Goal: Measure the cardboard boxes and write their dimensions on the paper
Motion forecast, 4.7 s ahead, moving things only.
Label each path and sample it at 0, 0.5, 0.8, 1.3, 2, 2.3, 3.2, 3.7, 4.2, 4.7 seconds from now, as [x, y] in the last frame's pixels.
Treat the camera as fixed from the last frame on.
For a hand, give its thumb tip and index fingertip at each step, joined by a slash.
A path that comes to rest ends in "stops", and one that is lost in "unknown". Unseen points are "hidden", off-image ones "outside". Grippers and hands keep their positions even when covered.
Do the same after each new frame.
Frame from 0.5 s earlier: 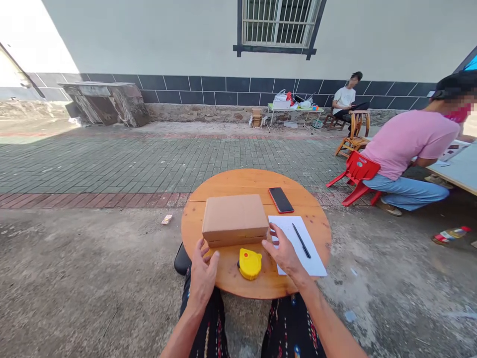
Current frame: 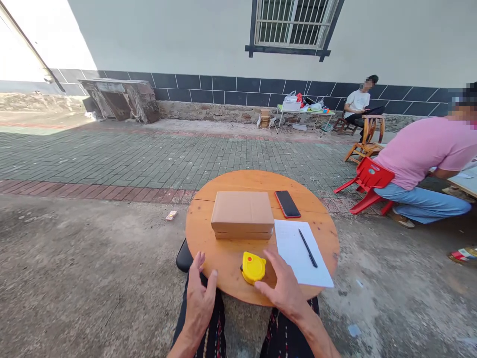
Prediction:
yellow tape measure: [253, 266] [241, 252] stops
black pen: [307, 248] [307, 248] [307, 248] [307, 248] [305, 242] [320, 251] [375, 265] [366, 266] [331, 249] [320, 242]
left hand: [212, 270]/[200, 253] [199, 327]/[200, 306] [198, 330]/[200, 304] [189, 344]/[196, 311] [217, 342]/[225, 327] [235, 339]/[246, 326] [307, 291]/[309, 274] [304, 293]/[308, 275] [312, 294]/[310, 275] [312, 294]/[312, 274]
right hand: [261, 277]/[263, 249] [252, 264]/[248, 249] [248, 263]/[251, 244] [264, 256]/[265, 243] [311, 248]/[312, 251] [322, 255]/[317, 249] [382, 271]/[367, 261] [350, 257]/[344, 258] [315, 244]/[314, 246] [307, 238]/[304, 241]

